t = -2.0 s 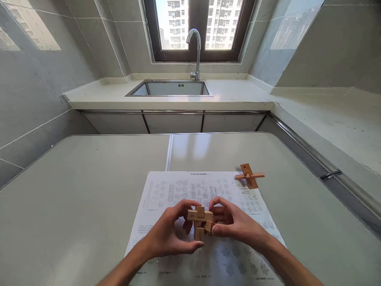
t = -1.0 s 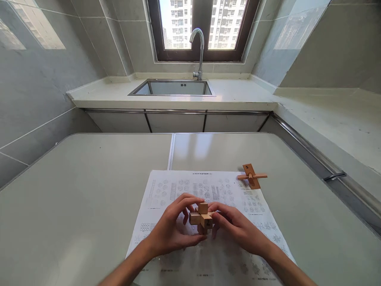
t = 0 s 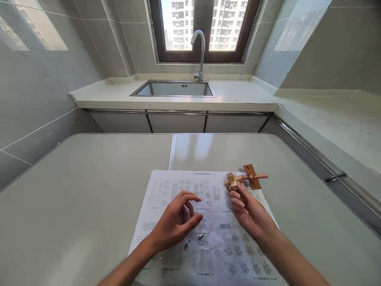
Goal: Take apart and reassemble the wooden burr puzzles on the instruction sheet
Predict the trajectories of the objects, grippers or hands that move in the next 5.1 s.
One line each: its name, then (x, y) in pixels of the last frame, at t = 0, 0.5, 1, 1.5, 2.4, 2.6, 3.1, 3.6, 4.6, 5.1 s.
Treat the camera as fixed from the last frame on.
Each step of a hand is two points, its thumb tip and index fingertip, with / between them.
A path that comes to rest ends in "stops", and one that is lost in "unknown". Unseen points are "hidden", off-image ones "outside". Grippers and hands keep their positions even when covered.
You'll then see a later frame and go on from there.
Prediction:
left hand: (202, 215)/(202, 204) (190, 202)/(191, 196) (156, 178)/(157, 178) (158, 178)/(159, 177) (155, 176)/(157, 177) (155, 175)/(158, 178) (163, 179)/(163, 181) stops
right hand: (236, 182)/(239, 189) (238, 183)/(237, 187) (224, 203)/(223, 209) (219, 211)/(220, 215) (221, 197)/(221, 207) (222, 191)/(220, 200) (229, 184)/(224, 197) (250, 177)/(245, 189) (254, 176)/(255, 194) (254, 174)/(254, 186)

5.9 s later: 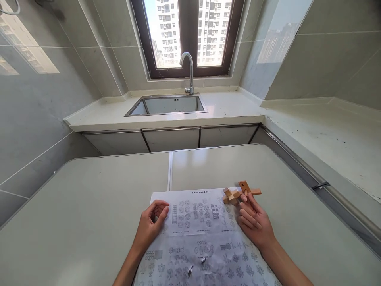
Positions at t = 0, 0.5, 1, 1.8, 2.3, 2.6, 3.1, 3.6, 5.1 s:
brown flat-slat wooden puzzle: (248, 191) (259, 194) (240, 206) (209, 226) (199, 221) (201, 222) (202, 223) (195, 215) (202, 218)
left hand: (169, 207)/(169, 208) (171, 209)/(170, 210) (189, 220)/(188, 213) (205, 253)/(205, 209) (201, 239)/(206, 211) (202, 242)/(206, 212) (205, 245)/(206, 211) (198, 231)/(200, 205) (197, 215)/(198, 212)
right hand: (248, 193)/(248, 201) (249, 195)/(240, 200) (229, 211)/(221, 219) (205, 238)/(201, 245) (200, 236)/(202, 251) (201, 235)/(207, 253) (200, 234)/(208, 253) (202, 231)/(202, 218) (204, 238)/(207, 206)

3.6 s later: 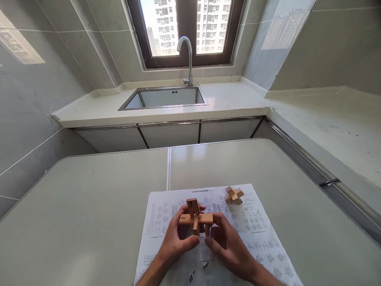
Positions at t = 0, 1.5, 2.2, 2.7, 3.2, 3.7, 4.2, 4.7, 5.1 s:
brown flat-slat wooden puzzle: (196, 218) (203, 221) (193, 213) (192, 217) (184, 226) (189, 242) (188, 242) (188, 243) (183, 241)
left hand: (199, 239)/(201, 207) (198, 220)/(199, 214) (186, 206)/(189, 207) (184, 204)/(189, 214) (180, 202)/(183, 218) (184, 209)/(191, 232) (186, 210)/(191, 232) (186, 209)/(189, 231) (183, 207)/(185, 227)
right hand: (204, 237)/(203, 221) (206, 244)/(208, 207) (202, 239)/(207, 209) (202, 244)/(203, 213) (201, 238)/(201, 213) (206, 239)/(202, 239) stops

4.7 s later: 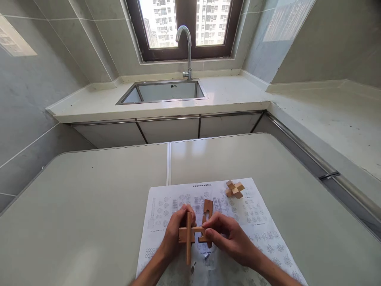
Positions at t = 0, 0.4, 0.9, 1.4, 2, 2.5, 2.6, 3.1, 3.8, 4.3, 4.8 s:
brown flat-slat wooden puzzle: (189, 236) (183, 234) (183, 229) (193, 221) (198, 217) (199, 216) (199, 217) (205, 222) (197, 210) (171, 198) (169, 196)
notched flat wooden slat: (208, 214) (208, 214) (208, 214) (208, 214) (208, 214) (208, 214) (207, 217) (207, 222) hidden hidden hidden
notched flat wooden slat: (196, 235) (196, 233) (207, 219) (220, 226) (217, 225) (216, 224) (216, 224) (215, 224) (202, 213) (175, 196) (173, 194)
left hand: (186, 203)/(190, 224) (184, 201)/(186, 221) (177, 198)/(184, 212) (192, 207)/(196, 202) (197, 212)/(200, 199) (196, 212)/(200, 199) (197, 213)/(200, 199) (220, 243)/(213, 202) (205, 219)/(203, 196) (182, 198)/(176, 186) (178, 195)/(171, 184)
right hand: (205, 231)/(205, 232) (205, 230)/(205, 232) (219, 206)/(214, 215) (220, 204)/(222, 216) (217, 205)/(213, 206) (217, 204)/(212, 205) (218, 205)/(212, 205) (219, 209)/(209, 205) (219, 208)/(209, 203) (217, 208)/(209, 205) (215, 209)/(208, 206)

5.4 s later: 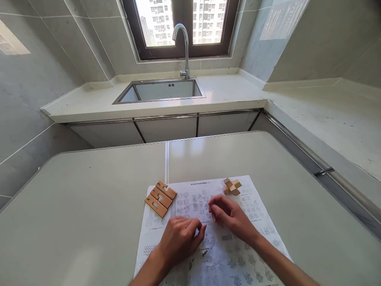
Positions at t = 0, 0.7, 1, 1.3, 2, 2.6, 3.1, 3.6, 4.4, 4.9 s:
light wooden block burr puzzle: (232, 188) (232, 188) (232, 188) (232, 188) (219, 209) (202, 241) (198, 229) (198, 226) (198, 223) (203, 226)
left hand: (202, 224)/(197, 236) (202, 225)/(197, 237) (202, 225)/(197, 238) (202, 224)/(197, 237) (206, 228)/(200, 220) outside/(214, 231) (215, 257)/(198, 223) (213, 247)/(196, 222) (214, 241)/(201, 216) (217, 246)/(205, 214)
right hand: (211, 205)/(209, 208) (224, 189)/(219, 197) (233, 183)/(222, 195) (234, 182)/(224, 194) (219, 221)/(231, 241) (215, 246)/(223, 272) (205, 232)/(204, 235) (205, 231)/(199, 222) (205, 223)/(202, 222) (214, 205)/(210, 207)

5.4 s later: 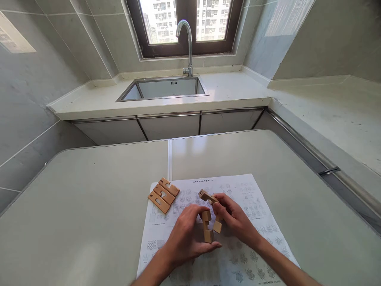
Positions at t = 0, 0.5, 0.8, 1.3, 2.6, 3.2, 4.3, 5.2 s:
light wooden block burr puzzle: (208, 226) (211, 229) (202, 215) (199, 211) (181, 195) (175, 196) (170, 210) (170, 210)
light notched wooden bar: (209, 197) (203, 209) (213, 193) (208, 203) (183, 190) (178, 189) stops
left hand: (221, 248)/(211, 214) (218, 250)/(215, 216) (208, 224)/(201, 202) (201, 217)/(196, 202) (183, 206)/(193, 202) (181, 209)/(193, 205) (204, 241)/(204, 251) (203, 245)/(200, 251)
right hand: (215, 203)/(210, 204) (213, 211)/(206, 209) (220, 198)/(217, 199) (212, 207)/(214, 209) (208, 215)/(203, 214) (209, 215)/(204, 215) (209, 212)/(204, 214) (222, 225)/(216, 226)

